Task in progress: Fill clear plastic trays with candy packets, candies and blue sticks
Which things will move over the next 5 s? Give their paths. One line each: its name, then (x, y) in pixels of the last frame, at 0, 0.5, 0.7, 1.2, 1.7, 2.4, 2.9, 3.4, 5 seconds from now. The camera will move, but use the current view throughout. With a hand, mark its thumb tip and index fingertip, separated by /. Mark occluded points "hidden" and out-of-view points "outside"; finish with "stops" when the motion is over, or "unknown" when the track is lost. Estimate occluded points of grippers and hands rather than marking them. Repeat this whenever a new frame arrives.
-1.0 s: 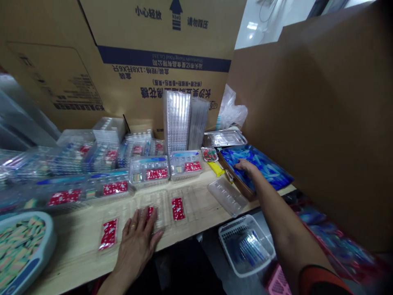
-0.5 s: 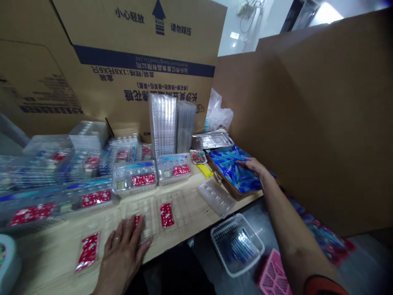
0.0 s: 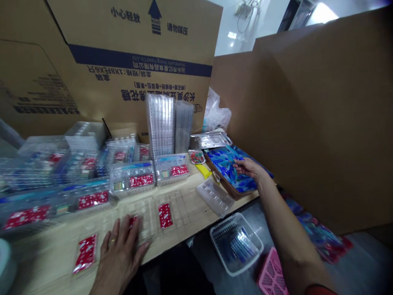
blue and teal stick: hidden (140, 220) (116, 229) (110, 232) (108, 236) stops
blue and teal stick: hidden (157, 219) (154, 219) (146, 229) (129, 227) (140, 220) (146, 217) stops
blue and teal stick: hidden hidden hidden hidden hidden hidden hidden (205, 188) (171, 216)
left hand: (142, 241)/(139, 219) (146, 217)/(153, 215) (118, 227)/(116, 221) (112, 234)/(111, 231) (130, 217)/(131, 216) (159, 224)/(157, 210) (158, 235)/(157, 214) (169, 242)/(166, 216) outside
right hand: (229, 160)/(236, 164) (150, 237)/(155, 244) (145, 238)/(146, 237) (136, 247)/(141, 248) (162, 232)/(159, 225) unknown

